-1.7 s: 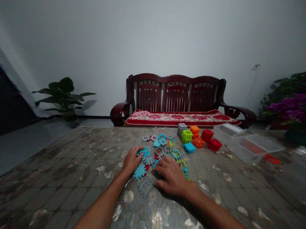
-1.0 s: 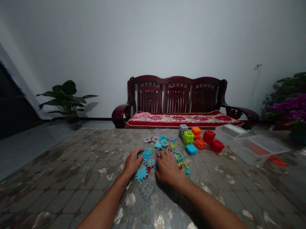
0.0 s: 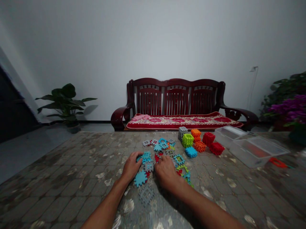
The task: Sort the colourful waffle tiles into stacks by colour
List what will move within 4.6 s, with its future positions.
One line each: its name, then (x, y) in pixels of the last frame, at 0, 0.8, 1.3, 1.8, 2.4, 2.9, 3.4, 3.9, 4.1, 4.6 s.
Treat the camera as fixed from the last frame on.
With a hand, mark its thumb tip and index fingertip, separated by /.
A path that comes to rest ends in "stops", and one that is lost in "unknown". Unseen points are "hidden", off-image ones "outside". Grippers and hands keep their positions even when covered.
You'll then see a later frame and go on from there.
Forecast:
blue waffle tile: (160, 157) (188, 148) (191, 150) stops
right hand: (156, 172)/(156, 171) (191, 151)/(185, 148) (197, 153)/(192, 149) (191, 154)/(195, 144) (190, 154)/(195, 143) (189, 155)/(195, 144) (186, 157)/(184, 150) (181, 161)/(178, 155) stops

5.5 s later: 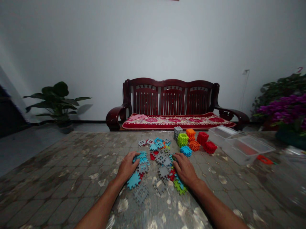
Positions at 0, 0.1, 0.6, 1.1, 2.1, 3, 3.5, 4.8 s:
pile of mixed waffle tiles: (159, 166) (158, 166) (151, 166) (152, 163) (148, 157) (149, 159) (149, 159) (152, 162)
left hand: (138, 159)/(140, 155) (138, 159)/(140, 154) (143, 158)/(142, 152) (155, 212)/(163, 180) (161, 192)/(167, 174) (137, 158)/(134, 152) (138, 152)/(138, 149) (134, 156)/(136, 152)
right hand: (175, 161)/(171, 156) (174, 161)/(171, 154) (162, 156)/(162, 147) (163, 157)/(160, 152) (165, 158)/(162, 156) (158, 145)/(157, 140) (155, 152)/(153, 145) (155, 152)/(152, 151)

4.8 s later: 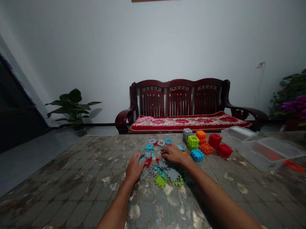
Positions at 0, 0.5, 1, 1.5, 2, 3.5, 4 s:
solid red waffle tile: hidden hidden hidden (161, 153) (160, 151) hidden (224, 147)
right hand: (164, 155)/(161, 154) (171, 160)/(159, 154) (166, 158)/(161, 156) (174, 153)/(170, 153) (161, 154)/(163, 150) unknown

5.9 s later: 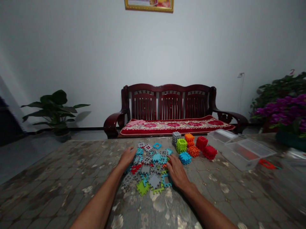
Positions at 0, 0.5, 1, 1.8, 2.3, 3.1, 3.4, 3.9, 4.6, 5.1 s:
pile of mixed waffle tiles: (149, 167) (151, 168) (150, 169) (149, 170) (151, 172) (153, 171) (150, 172) stops
blue tile with round hole: (157, 146) (157, 146) (157, 146) (157, 146) (157, 146) (154, 152) (155, 154) (155, 154) (166, 149) (185, 155)
left hand: (135, 150)/(134, 148) (150, 149)/(144, 143) (150, 150)/(147, 143) (150, 151)/(150, 147) (158, 143)/(157, 143) (161, 147)/(158, 150) (142, 145)/(144, 148) (128, 163)/(129, 159) stops
right hand: (168, 164)/(167, 156) (164, 165)/(163, 158) (164, 165)/(163, 157) (164, 165)/(164, 157) (166, 164)/(165, 156) (165, 164)/(164, 158) (167, 163)/(165, 157) (161, 155)/(158, 152) (166, 154)/(165, 152) (187, 158)/(188, 149)

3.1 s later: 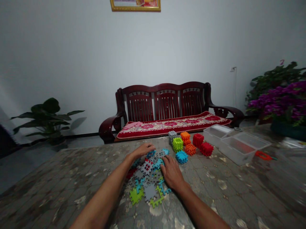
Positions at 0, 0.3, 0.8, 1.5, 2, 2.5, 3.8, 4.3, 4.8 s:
blue tile with round hole: (151, 154) (152, 155) (152, 156) (162, 150) (181, 154) stops
left hand: (157, 148)/(154, 151) (137, 147)/(139, 150) (124, 168)/(126, 163) stops
right hand: (162, 165)/(161, 158) (164, 164)/(162, 157) (157, 156)/(154, 154) (163, 155)/(161, 152) (183, 157)/(185, 148) (184, 158)/(185, 149) (163, 170)/(161, 164) (161, 167)/(159, 161) (157, 167)/(156, 154)

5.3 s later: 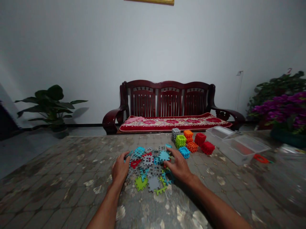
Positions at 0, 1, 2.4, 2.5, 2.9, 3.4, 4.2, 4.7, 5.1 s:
solid light blue tile: (164, 155) (198, 148) (197, 156) stops
solid light blue tile: (168, 146) (168, 146) (168, 146) (168, 146) (168, 148) (169, 152) (171, 160) stops
right hand: (167, 161)/(166, 149) (196, 149)/(201, 145) (197, 158)/(192, 151) (190, 160)/(184, 155) (172, 152)/(167, 147) (170, 147)/(167, 143) (174, 167)/(169, 156) (170, 164)/(171, 154) (171, 164)/(171, 152)

